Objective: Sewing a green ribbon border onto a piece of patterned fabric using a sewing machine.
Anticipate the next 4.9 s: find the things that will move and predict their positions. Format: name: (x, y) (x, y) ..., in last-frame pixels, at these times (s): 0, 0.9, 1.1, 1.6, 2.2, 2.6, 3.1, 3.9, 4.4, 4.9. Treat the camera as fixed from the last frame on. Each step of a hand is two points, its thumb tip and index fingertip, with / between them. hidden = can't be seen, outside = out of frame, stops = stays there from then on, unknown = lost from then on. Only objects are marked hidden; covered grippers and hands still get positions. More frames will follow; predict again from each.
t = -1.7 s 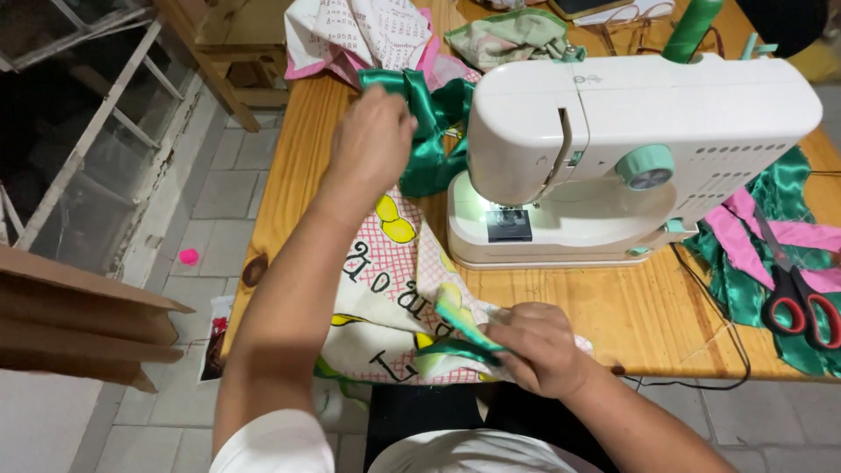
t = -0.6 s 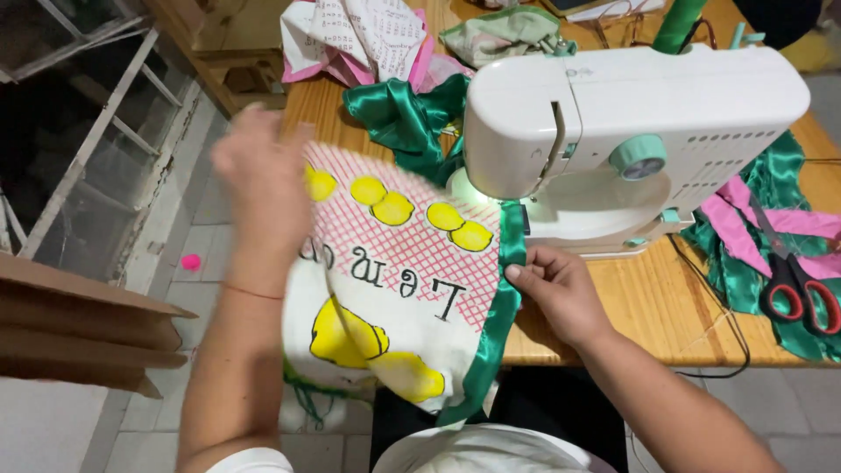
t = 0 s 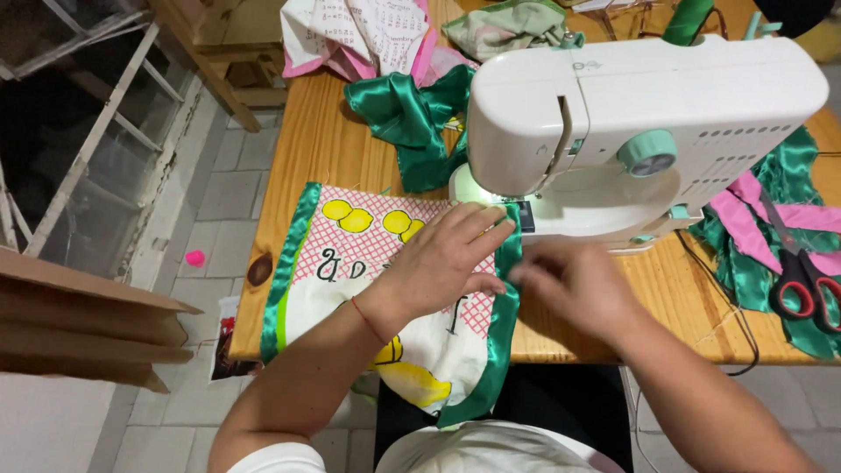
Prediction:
left hand: (506, 291)/(514, 224) (503, 282)/(514, 238) (498, 261)/(508, 236) (530, 253)/(523, 231) (522, 233)/(519, 231) (511, 226)/(499, 211) (514, 218)/(464, 149) (507, 257)/(511, 222) (500, 278)/(509, 212) (497, 283)/(509, 212)
right hand: (517, 273)/(521, 265) (524, 239)/(535, 223) (518, 256)/(531, 254) (510, 253)/(517, 247) (517, 252)/(514, 254) (527, 241)/(524, 241) (528, 244)/(516, 229) (523, 244)/(512, 233) (533, 237)/(515, 221) (539, 237)/(515, 221)

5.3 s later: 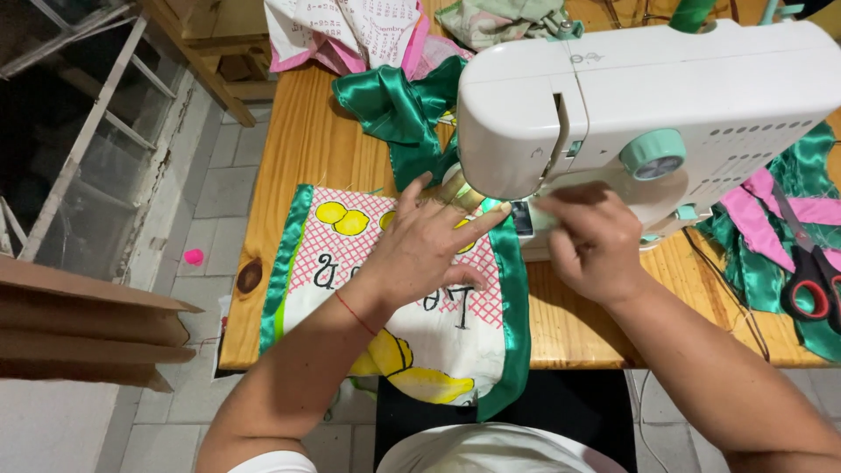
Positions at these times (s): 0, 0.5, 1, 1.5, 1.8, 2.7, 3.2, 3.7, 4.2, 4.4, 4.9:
left hand: (489, 288)/(504, 213) (481, 285)/(504, 214) (481, 290)/(503, 214) (483, 296)/(504, 210) (481, 295)/(508, 215) (480, 290)/(503, 215) (485, 283)/(507, 214) (487, 276)/(505, 212) stops
right hand: (557, 224)/(533, 205) (571, 164)/(565, 168) (556, 193)/(555, 199) (513, 256)/(499, 250) (519, 256)/(502, 246) (517, 247)/(502, 245) (515, 247)/(502, 245) (514, 244)/(503, 238) (513, 241)/(502, 236) (511, 245)/(500, 241) (510, 250)/(499, 240)

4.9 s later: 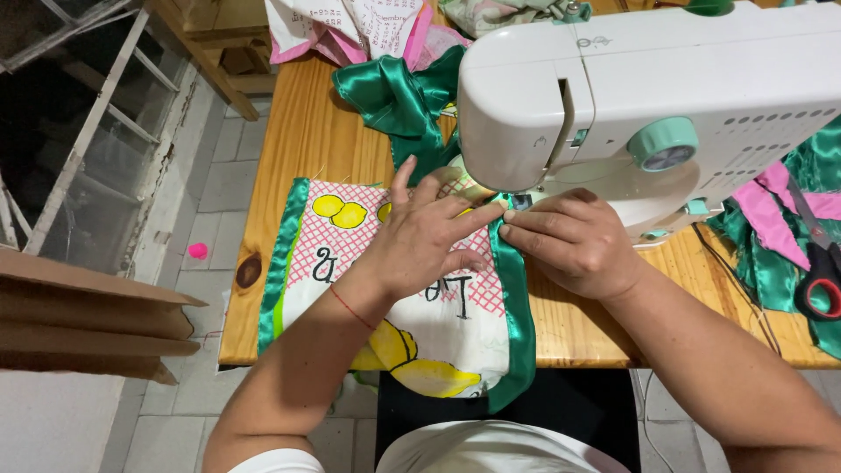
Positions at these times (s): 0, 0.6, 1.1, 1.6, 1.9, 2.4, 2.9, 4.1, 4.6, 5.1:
left hand: (488, 268)/(504, 203) (486, 263)/(501, 204) (483, 272)/(504, 205) (479, 275)/(501, 203) (480, 269)/(494, 202) (465, 158)/(475, 146) (479, 219)/(477, 222) (486, 255)/(507, 250) (484, 252)/(497, 211) (492, 270)/(491, 206)
right hand: (513, 245)/(501, 234) (515, 237)/(504, 228) (518, 238)/(505, 233) (514, 241)/(501, 229) (511, 238)/(499, 226) (504, 255)/(495, 245) (512, 272)/(495, 262) (516, 244)/(515, 220) (516, 258)/(503, 249) (517, 264)/(501, 256)

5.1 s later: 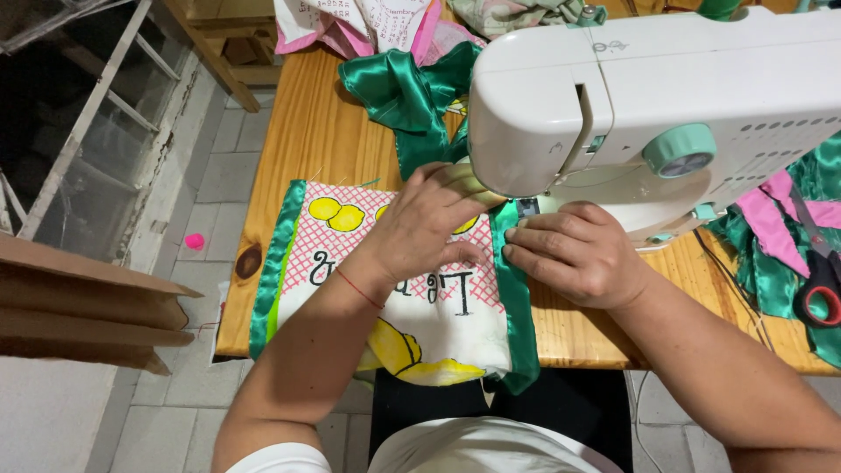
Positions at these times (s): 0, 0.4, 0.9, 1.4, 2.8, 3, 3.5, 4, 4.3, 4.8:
lemon-print cloth with green ribbon border: (394, 288) (392, 287) (392, 287) (392, 287) (393, 283) (394, 284) (394, 281) (397, 280) (400, 278) (388, 269)
left hand: (498, 269)/(498, 205) (495, 270)/(486, 202) (496, 262)/(483, 201) (495, 263)/(483, 199) (487, 286)/(487, 205) (492, 283)/(491, 203) (491, 275)/(488, 201) (426, 209)/(399, 172) (325, 228)/(317, 222) (463, 188)/(473, 186)

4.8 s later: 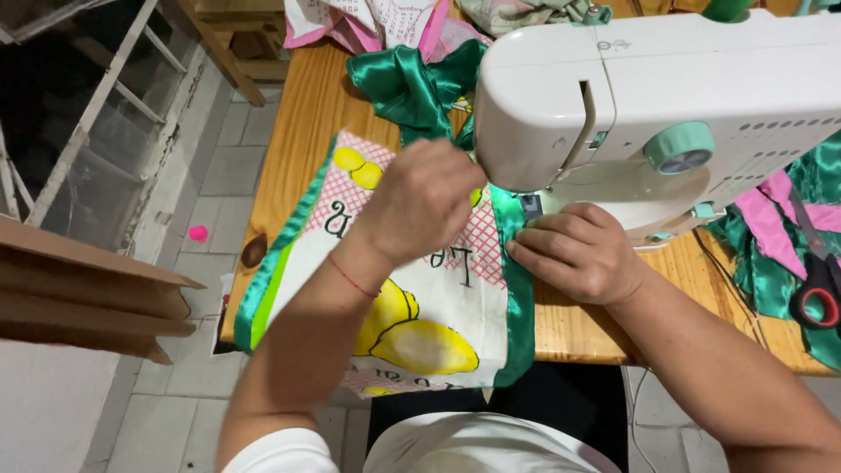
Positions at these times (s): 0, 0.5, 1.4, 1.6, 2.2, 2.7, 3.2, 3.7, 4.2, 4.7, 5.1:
left hand: (467, 185)/(477, 183) (509, 269)/(519, 222) (481, 153)/(486, 143) (479, 150)/(485, 142) (488, 154)/(487, 141) (493, 152)/(487, 138) (488, 153)/(487, 139) (489, 150)/(490, 139) (489, 144)/(489, 140) (490, 135)/(487, 140) (492, 131)/(493, 131)
right hand: (524, 263)/(509, 251) (524, 274)/(514, 270) (533, 257)/(509, 240) (533, 254)/(510, 239) (528, 250)/(510, 240) (524, 247)/(508, 238) (524, 242)/(510, 235) (526, 239)/(508, 228) (523, 235)/(509, 225) (527, 230)/(513, 221) (524, 229)/(511, 215)

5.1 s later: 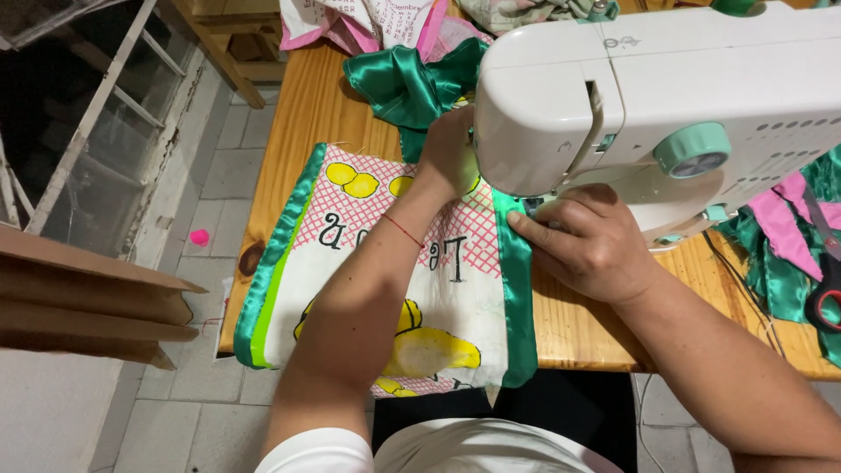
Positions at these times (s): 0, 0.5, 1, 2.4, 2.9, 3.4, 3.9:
left hand: (493, 133)/(493, 133) (492, 150)/(493, 145) (489, 145)/(492, 140) (491, 135)/(502, 134) (491, 130)/(499, 119) (490, 155)/(490, 138) (483, 143)/(494, 143)
right hand: (526, 235)/(513, 221) (518, 267)/(514, 261) (522, 267)/(507, 257) (520, 248)/(509, 245) (518, 254)/(505, 244) (518, 280)/(504, 273) (525, 276)/(507, 268)

